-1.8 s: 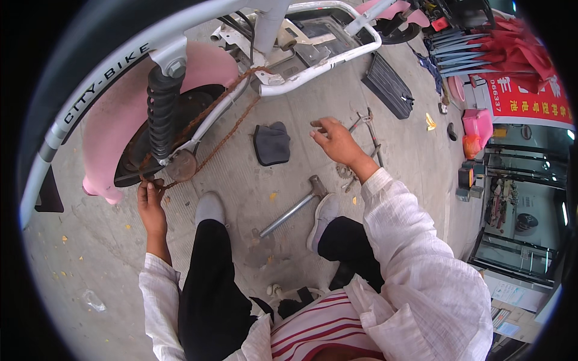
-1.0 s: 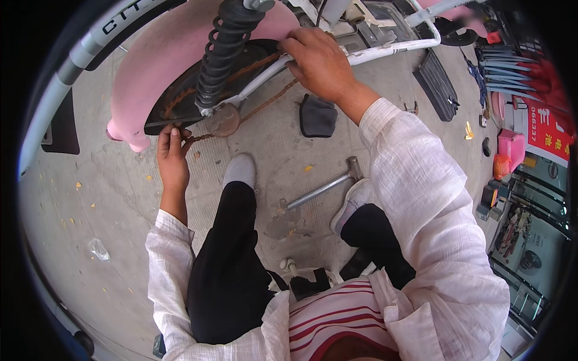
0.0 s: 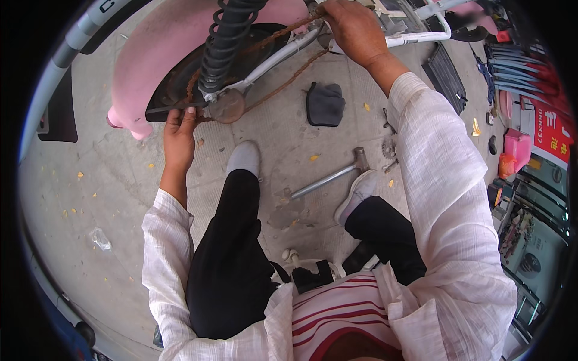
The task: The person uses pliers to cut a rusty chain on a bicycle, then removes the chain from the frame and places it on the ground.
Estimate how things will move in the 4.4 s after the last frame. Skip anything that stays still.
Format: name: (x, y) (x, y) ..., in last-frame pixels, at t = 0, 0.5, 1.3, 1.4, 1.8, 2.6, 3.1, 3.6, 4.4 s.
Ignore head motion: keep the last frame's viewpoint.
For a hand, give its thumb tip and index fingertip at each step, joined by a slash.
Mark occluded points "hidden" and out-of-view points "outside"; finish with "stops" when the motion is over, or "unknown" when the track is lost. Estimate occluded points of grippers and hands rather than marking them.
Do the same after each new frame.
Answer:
left hand: (191, 108)/(196, 106) (200, 113)/(201, 110) (198, 119)/(204, 111) (196, 119)/(203, 110) (195, 119)/(204, 111) (192, 118)/(201, 110) (181, 116)/(189, 108) (171, 118)/(179, 108) (171, 115)/(185, 107)
right hand: (329, 17)/(325, 10) (340, 13)/(334, 5) (341, 11)/(337, 6) (341, 11)/(338, 6) (342, 12)/(337, 5) (348, 11)/(349, 2) (350, 8)/(351, 3) (347, 19)/(348, 17) (318, 24)/(319, 15)

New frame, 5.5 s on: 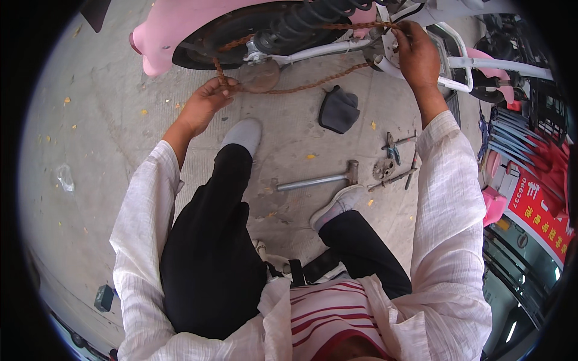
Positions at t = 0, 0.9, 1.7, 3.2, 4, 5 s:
rusty bicycle chain: (303, 88) (308, 74) (305, 75) (294, 91) (297, 93) (298, 88)
left hand: (229, 90)/(235, 84) (195, 58)/(202, 49) (198, 59)/(206, 53) (210, 77)/(219, 85) (207, 78)/(215, 91) (209, 81)/(218, 91)
right hand: (395, 30)/(400, 25) (397, 46)/(400, 43) (369, 39)/(374, 30) (392, 37)/(391, 37) stops

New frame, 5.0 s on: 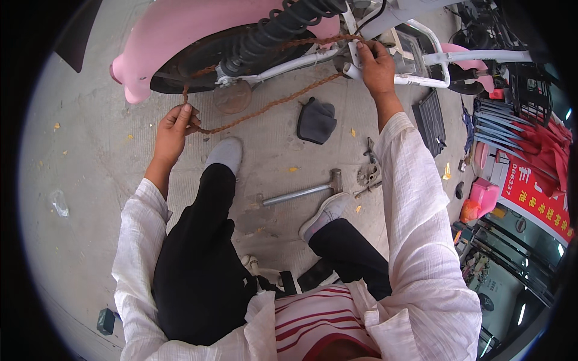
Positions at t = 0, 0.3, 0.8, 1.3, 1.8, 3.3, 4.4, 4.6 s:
rusty bicycle chain: (271, 105) (264, 104) (260, 100) (265, 100) (277, 99) (267, 104) (264, 111) (262, 114)
left hand: (187, 106)/(196, 114) (188, 105)/(195, 108) (184, 102)/(188, 98) (193, 96)/(195, 90) (204, 114)/(203, 112) (171, 88)/(178, 94) (173, 90)/(179, 98) (174, 91)/(180, 99)
right hand: (360, 45)/(361, 47) (360, 45)/(359, 46) (332, 48)/(351, 33) (350, 33)/(358, 29) (367, 32)/(369, 33) (360, 48)/(363, 52) stops

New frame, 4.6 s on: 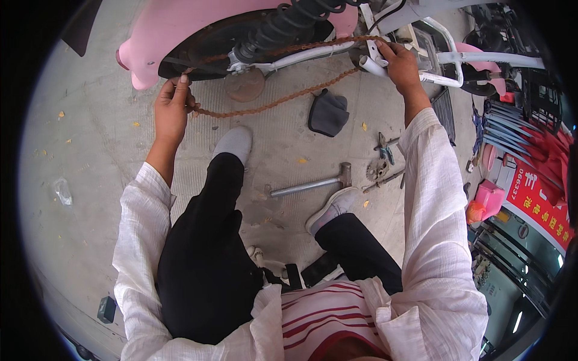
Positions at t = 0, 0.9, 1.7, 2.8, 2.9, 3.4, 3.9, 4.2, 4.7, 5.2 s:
rusty bicycle chain: (275, 103) (278, 101) (278, 88) (298, 70) (298, 71) (298, 74) (290, 76) (288, 80) stops
left hand: (184, 76)/(190, 85) (179, 82)/(192, 90) (177, 92)/(190, 88) (220, 84)/(222, 75) (222, 84)/(223, 74) (222, 90)/(225, 80) (200, 71)/(201, 70) (200, 70)/(202, 67) (203, 73)/(202, 63) (205, 75)/(203, 65)
right hand: (379, 43)/(381, 47) (381, 43)/(383, 46) (393, 41)/(392, 41) (368, 35)/(376, 28) (371, 34)/(378, 30) (369, 30)/(378, 23) (388, 35)/(394, 33) (387, 39)/(392, 38) stops

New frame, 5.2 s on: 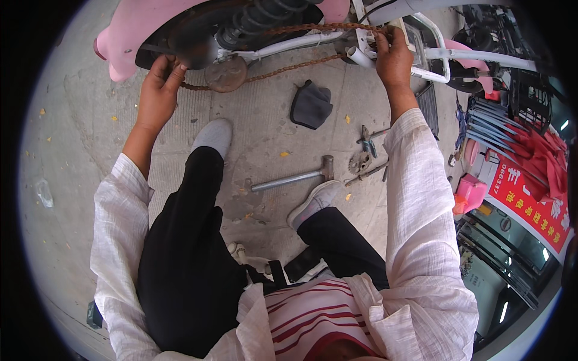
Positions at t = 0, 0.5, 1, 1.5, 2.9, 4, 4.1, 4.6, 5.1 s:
rusty bicycle chain: (271, 72) (271, 72) (266, 75) (265, 76) (263, 90) stops
blue and black pliers: (368, 142) (368, 142) (368, 142) (368, 142) (291, 147) (274, 129) (274, 129) (280, 121) (279, 119)
left hand: (184, 65)/(184, 54) (185, 66)/(184, 57) (181, 72)/(183, 66) (173, 80)/(178, 69) (185, 82)/(189, 82) (190, 83)/(194, 81) stops
right hand: (378, 34)/(385, 31) (378, 35)/(385, 33) (374, 70)/(389, 57) (345, 169)/(350, 168) (287, 154)/(286, 152) (274, 147)/(264, 139) (273, 147)/(264, 139) (278, 140)/(273, 132) (276, 136)/(282, 134)

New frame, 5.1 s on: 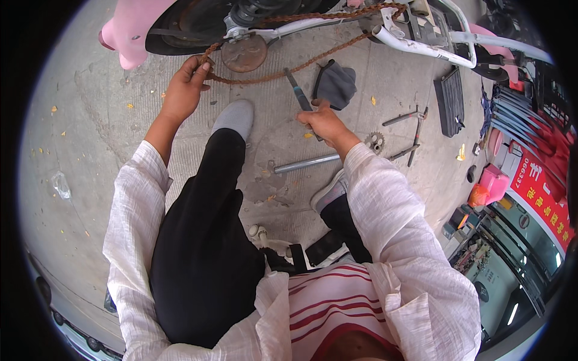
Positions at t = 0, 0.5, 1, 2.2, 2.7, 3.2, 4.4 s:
rusty bicycle chain: (284, 73) (284, 75) (285, 78) (282, 72) (283, 79) (281, 83) (280, 97)
blue and black pliers: (302, 99) (299, 98) (302, 117) (302, 113) (302, 118) (299, 121) (296, 134)
left hand: (207, 65)/(211, 62) (209, 66)/(213, 65) (196, 66)/(203, 66) (195, 73)/(201, 83) (195, 73)/(201, 84) (198, 74)/(203, 83) (201, 76)/(206, 86)
right hand: (299, 117)/(305, 115) (301, 119)/(317, 109) (308, 126)/(285, 129) (312, 120)/(286, 127) (304, 126)/(285, 132) (300, 131)/(284, 137) (290, 144)/(287, 150)

